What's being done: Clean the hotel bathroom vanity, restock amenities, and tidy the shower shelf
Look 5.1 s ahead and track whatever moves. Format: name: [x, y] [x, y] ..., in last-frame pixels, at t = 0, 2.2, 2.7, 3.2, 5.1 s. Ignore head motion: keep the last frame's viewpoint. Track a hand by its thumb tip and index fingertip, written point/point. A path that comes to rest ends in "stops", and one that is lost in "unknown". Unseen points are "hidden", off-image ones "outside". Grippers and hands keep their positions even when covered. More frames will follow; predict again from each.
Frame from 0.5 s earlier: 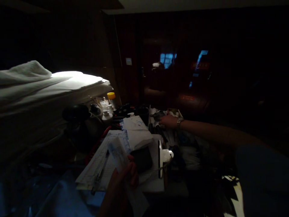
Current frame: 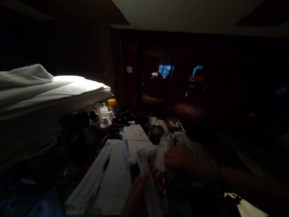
bunch of white amenity packets: [147, 178] hidden [148, 141] [147, 174] outside
right hand: [169, 168]/[168, 167] [159, 113]/[158, 113] [163, 129]/[160, 125] [184, 133]/[184, 135] [147, 150]/[137, 147]

